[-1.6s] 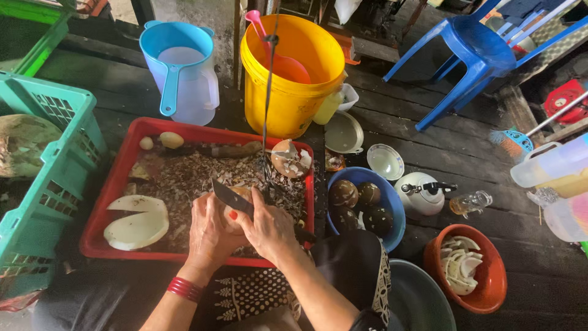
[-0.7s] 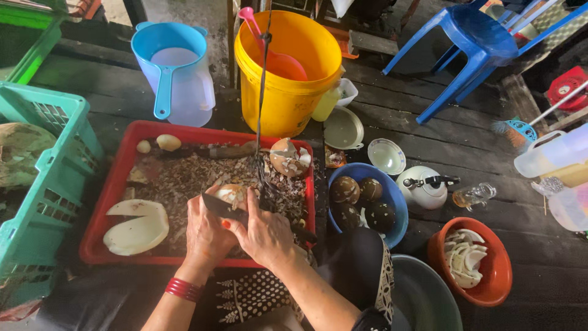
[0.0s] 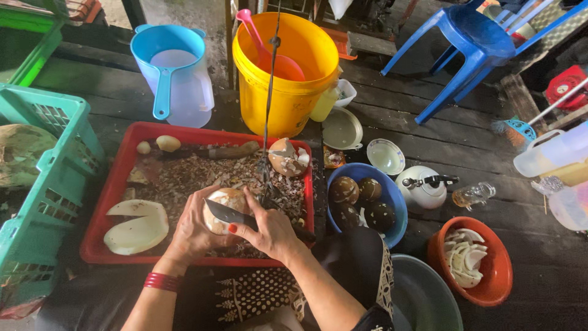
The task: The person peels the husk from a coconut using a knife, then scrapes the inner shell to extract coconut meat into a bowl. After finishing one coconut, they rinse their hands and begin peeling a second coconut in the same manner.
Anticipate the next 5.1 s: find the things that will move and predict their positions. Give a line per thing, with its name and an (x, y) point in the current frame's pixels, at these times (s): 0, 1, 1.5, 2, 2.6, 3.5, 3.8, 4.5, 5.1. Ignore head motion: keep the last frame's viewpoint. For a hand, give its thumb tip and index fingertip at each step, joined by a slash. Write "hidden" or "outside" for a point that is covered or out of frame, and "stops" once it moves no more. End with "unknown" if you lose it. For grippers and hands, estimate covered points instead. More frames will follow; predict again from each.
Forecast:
large broad-bladed knife: (244, 220) (245, 192) (247, 199) (245, 206) (247, 191) (258, 194) (249, 209) (258, 184) (271, 164)
left hand: (236, 238)/(218, 188) (244, 238)/(216, 188) (246, 237)/(218, 190) (244, 239)/(219, 190) (247, 238)/(222, 193) (247, 232)/(206, 196) (249, 234)/(213, 189) (250, 230)/(217, 194) (255, 232)/(225, 193)
right hand: (232, 228)/(251, 189) (243, 196)/(247, 184) (244, 207)/(251, 192) (233, 221)/(254, 187) (244, 198)/(250, 204) (248, 204)/(247, 190) (236, 227)/(256, 190) (253, 183)/(253, 177) (268, 177)/(262, 147)

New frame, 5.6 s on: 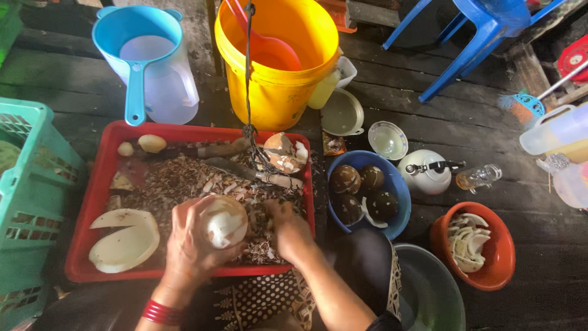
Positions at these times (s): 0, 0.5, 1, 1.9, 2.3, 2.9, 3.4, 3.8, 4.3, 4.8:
small black-handled peeling knife: (266, 216) (239, 187) (214, 206) (208, 221) (226, 210) (242, 182) (245, 206) (205, 213) (240, 199) (246, 197)
left hand: (244, 248)/(211, 197) (244, 244)/(215, 197) (242, 241)/(220, 201) (244, 231)/(230, 193) (242, 228)/(215, 194) (252, 237)/(216, 200) (247, 238)/(216, 196) (240, 226)/(219, 193) (244, 233)/(215, 187) (245, 240)/(226, 200)
right hand: (287, 228)/(271, 205) (246, 201)/(232, 202) (227, 207)/(230, 207) (230, 215)/(228, 212) (226, 214)/(229, 203) (253, 190)/(241, 193) (250, 208)/(243, 200) (229, 214)/(230, 206) (248, 201)/(239, 198) (239, 199)/(228, 205)

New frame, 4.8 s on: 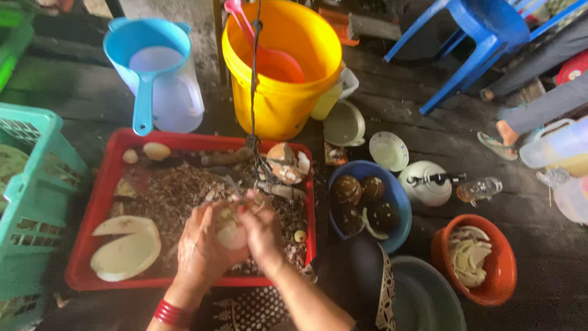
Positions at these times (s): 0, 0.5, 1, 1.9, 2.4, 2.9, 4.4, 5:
small black-handled peeling knife: (248, 204) (249, 192) (214, 217) (259, 192) (252, 214) (252, 195) (253, 236) (254, 192)
left hand: (245, 247)/(226, 207) (248, 248)/(224, 201) (245, 249)/(224, 205) (247, 246)/(228, 208) (243, 240)/(210, 195) (246, 238)/(225, 202) (241, 228)/(224, 200) (244, 256)/(217, 206)
right hand: (240, 206)/(229, 212) (250, 203)/(240, 208) (236, 220)/(237, 207) (242, 211)/(238, 208) (244, 220)/(241, 210) (252, 207)/(245, 208) (245, 218)/(241, 209) (257, 208)/(245, 206)

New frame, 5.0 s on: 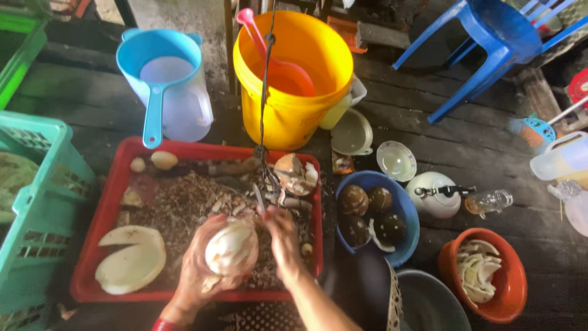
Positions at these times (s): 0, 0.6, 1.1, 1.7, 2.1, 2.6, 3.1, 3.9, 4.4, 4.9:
shelled coconut: (231, 248) (237, 242) (234, 238) (241, 237) (230, 251) (230, 251) (229, 245) (233, 248) (236, 247) (238, 252)
small black-handled peeling knife: (261, 203) (277, 200) (210, 246) (220, 236) (245, 208) (246, 209) (207, 263) (202, 260) (241, 250) (253, 217)
left hand: (250, 272)/(223, 219) (251, 263)/(228, 218) (243, 246)/(228, 215) (244, 243)/(226, 210) (250, 280)/(209, 219) (237, 277)/(225, 225) (241, 255)/(224, 217) (244, 251)/(234, 219) (246, 260)/(230, 220) (250, 262)/(230, 226)
right hand: (263, 220)/(251, 217) (252, 226)/(249, 226) (235, 245)/(235, 235) (241, 238)/(242, 228) (262, 227)/(252, 223) (255, 225)/(245, 228) (226, 257)/(226, 247) (226, 265)/(232, 250) (236, 251)/(235, 238) (244, 231)/(237, 228)

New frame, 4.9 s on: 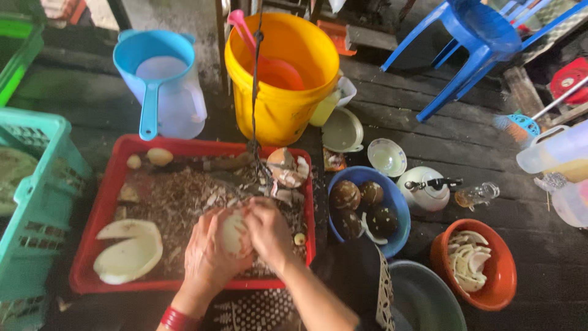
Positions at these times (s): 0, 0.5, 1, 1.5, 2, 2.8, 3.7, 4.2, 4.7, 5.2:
shelled coconut: (235, 234) (225, 223) (233, 227) (232, 234) (240, 225) (231, 228) (230, 231) (227, 231) (227, 228) (180, 210)
large broad-bladed knife: (259, 188) (259, 188) (259, 188) (259, 188) (259, 188) (259, 188) (259, 188) (259, 188) (267, 181) (275, 187)
small black-handled peeling knife: (250, 202) (246, 187) (238, 187) (253, 193) (261, 199) (257, 191) (247, 196) (264, 207) (272, 214) (283, 223)
left hand: (247, 244)/(228, 209) (241, 241)/(207, 205) (244, 251)/(226, 205) (239, 261)/(237, 205) (249, 230)/(237, 199) (245, 255)/(220, 202) (244, 264)/(221, 205) (241, 254)/(215, 204) (236, 260)/(216, 207) (160, 241)/(172, 191)
right hand: (241, 215)/(235, 212) (258, 201)/(248, 202) (238, 207)/(231, 206) (259, 202)/(250, 204) (243, 215)/(239, 208) (261, 208)/(251, 205) (248, 216)/(242, 218) (273, 211)/(273, 206) (278, 202)/(279, 180) (288, 210)/(293, 199)

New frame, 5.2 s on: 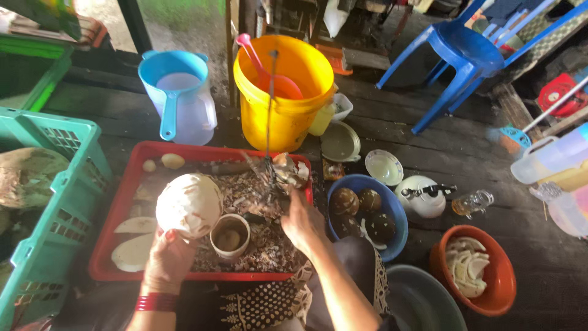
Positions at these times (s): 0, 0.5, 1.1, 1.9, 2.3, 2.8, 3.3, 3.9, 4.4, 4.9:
shelled coconut: (189, 206) (194, 206) (200, 205) (191, 206) (194, 206) (200, 210) (207, 211) (235, 233) (237, 236) (210, 223)
large broad-bladed knife: (275, 189) (228, 215) (227, 220) (247, 208) (223, 225) (236, 209) (233, 222) (276, 202) (276, 202) hidden
small black-handled peeling knife: (282, 218) (294, 225) (294, 225) (294, 225) (294, 225) (294, 225) (294, 225) hidden hidden hidden
left hand: (171, 231)/(181, 191) (147, 196)/(187, 183) (157, 197)/(190, 184) (160, 204)/(186, 190) (154, 205)/(191, 190) (193, 215)/(181, 182) (210, 216)/(185, 188) (233, 233)/(231, 210) (237, 244)/(235, 216) (186, 235)/(193, 201)
right hand: (287, 212)/(292, 202) (238, 241)/(235, 224) (230, 232)/(233, 228) (241, 237)/(234, 223) (229, 239)/(238, 232) (252, 237)/(256, 238) (240, 232)/(249, 231) (251, 251)/(237, 197) (261, 246)/(240, 216) (295, 207)/(275, 193)

